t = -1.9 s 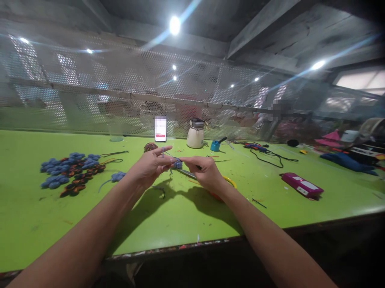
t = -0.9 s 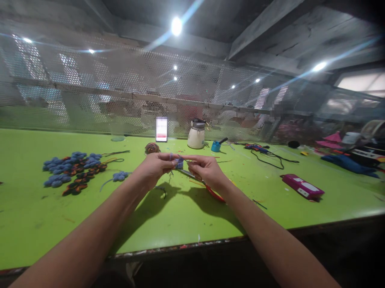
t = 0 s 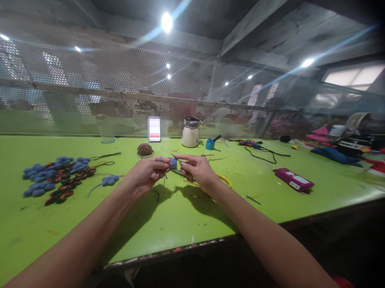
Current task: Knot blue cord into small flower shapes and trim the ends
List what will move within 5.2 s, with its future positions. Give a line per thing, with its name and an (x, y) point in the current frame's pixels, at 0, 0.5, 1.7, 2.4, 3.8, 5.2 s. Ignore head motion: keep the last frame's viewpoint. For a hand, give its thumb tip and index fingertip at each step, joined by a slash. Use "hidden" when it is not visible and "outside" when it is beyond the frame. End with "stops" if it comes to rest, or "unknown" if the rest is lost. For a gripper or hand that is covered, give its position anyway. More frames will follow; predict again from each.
green-handled crochet hook: (180, 163) (181, 162) (183, 168) (187, 174) (184, 163) (258, 158)
blue yarn flower in progress: (165, 163) (168, 164) (169, 167) (171, 167) (166, 160) (148, 150)
left hand: (170, 167)/(170, 162) (170, 169)/(168, 162) (176, 169)/(164, 147) (175, 169)/(165, 145) (166, 162)/(163, 155) (143, 117)/(141, 125)
right hand: (179, 164)/(173, 156) (180, 164)/(174, 158) (180, 168)/(170, 166) (179, 168)/(172, 164) (180, 159)/(183, 161) (256, 148)/(259, 148)

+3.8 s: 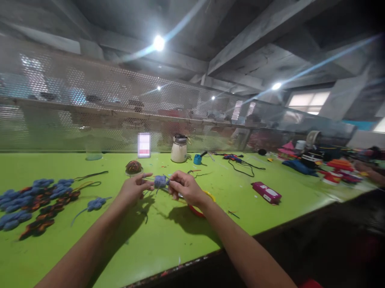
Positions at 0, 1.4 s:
green-handled crochet hook: (173, 186) (236, 177)
blue yarn flower in progress: (156, 182) (140, 174)
left hand: (157, 184)/(154, 175) (137, 145)/(135, 152)
right hand: (170, 182)/(172, 183) (234, 169)/(236, 169)

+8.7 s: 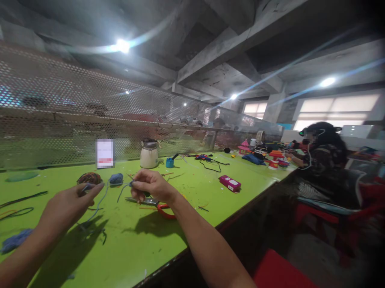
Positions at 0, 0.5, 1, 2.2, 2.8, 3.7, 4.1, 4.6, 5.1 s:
green-handled crochet hook: (138, 190) (135, 196) (125, 192) (127, 195) (134, 198) (130, 194) (132, 199) (137, 199) (136, 197)
blue yarn flower in progress: (103, 194) (115, 192) (113, 192) (120, 192) (124, 193) (123, 194) (123, 196) (122, 193) (122, 190)
left hand: (108, 190)/(100, 194) (106, 186)/(109, 168) (114, 195)/(116, 192) (119, 194)/(118, 171) (123, 201)/(121, 176) (125, 196)/(121, 181) (124, 198)/(117, 177) (124, 196)/(118, 176) (124, 192)/(115, 176)
right hand: (131, 186)/(135, 184) (127, 190)/(131, 188) (123, 192)/(129, 191) (124, 195)/(127, 195) (125, 197)/(126, 192) (125, 197)/(119, 195) (126, 197)/(121, 194) (127, 195)/(123, 192) (129, 194)/(123, 193)

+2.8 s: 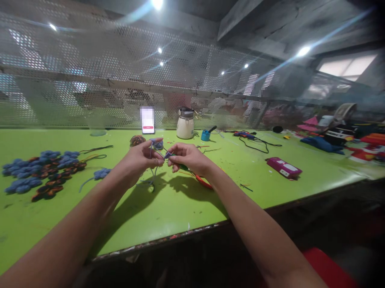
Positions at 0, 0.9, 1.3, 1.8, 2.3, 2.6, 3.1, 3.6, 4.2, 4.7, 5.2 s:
green-handled crochet hook: (176, 161) (172, 157) (174, 162) (179, 163) (178, 161) (174, 162) (174, 164) (176, 153) (177, 151) (177, 152) (181, 155)
blue yarn flower in progress: (167, 155) (166, 156) (166, 157) (166, 155) (165, 152) (165, 156) (163, 157) (165, 150) (166, 149) (165, 149) (163, 145)
left hand: (167, 162)/(163, 139) (168, 158)/(164, 144) (168, 160)/(160, 140) (168, 158)/(161, 139) (168, 153)/(158, 138) (168, 157)/(159, 139) (168, 157)/(160, 135) (165, 150)/(160, 134) (164, 150)/(159, 132) (163, 150)/(161, 134) (166, 151)/(165, 141)
right hand: (168, 159)/(169, 154) (168, 159)/(162, 156) (168, 159)/(164, 156) (171, 157)/(166, 154) (171, 157)/(166, 154) (169, 159)/(164, 157) (164, 158)/(165, 157) (172, 151)/(168, 147) (178, 153)/(174, 152) stops

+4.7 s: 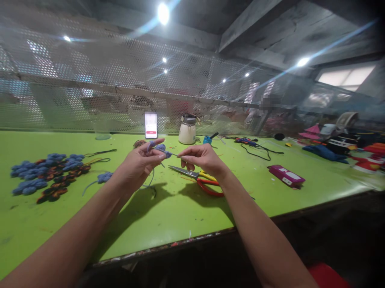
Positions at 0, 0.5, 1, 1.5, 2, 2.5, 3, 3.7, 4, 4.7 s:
green-handled crochet hook: (180, 158) (183, 161) (182, 162) (183, 165) (183, 165) (184, 167) (183, 168) stops
blue yarn flower in progress: (168, 154) (166, 151) (167, 152) (168, 152) (166, 157) (168, 159) (168, 162) stops
left hand: (167, 156)/(164, 140) (169, 156)/(168, 147) (170, 157)/(167, 143) (170, 157)/(165, 145) (164, 149)/(168, 151) (172, 162)/(169, 150) (171, 164)/(170, 150) (168, 165)/(171, 155) (171, 166)/(170, 155) (171, 168)/(172, 151)
right hand: (181, 160)/(178, 158) (179, 159)/(176, 157) (175, 157)/(168, 147) (174, 157)/(169, 149) (174, 161)/(167, 155) (174, 163)/(167, 157) (174, 163)/(167, 158) (176, 163)/(168, 159) (174, 164)/(166, 159) (173, 165)/(167, 158)

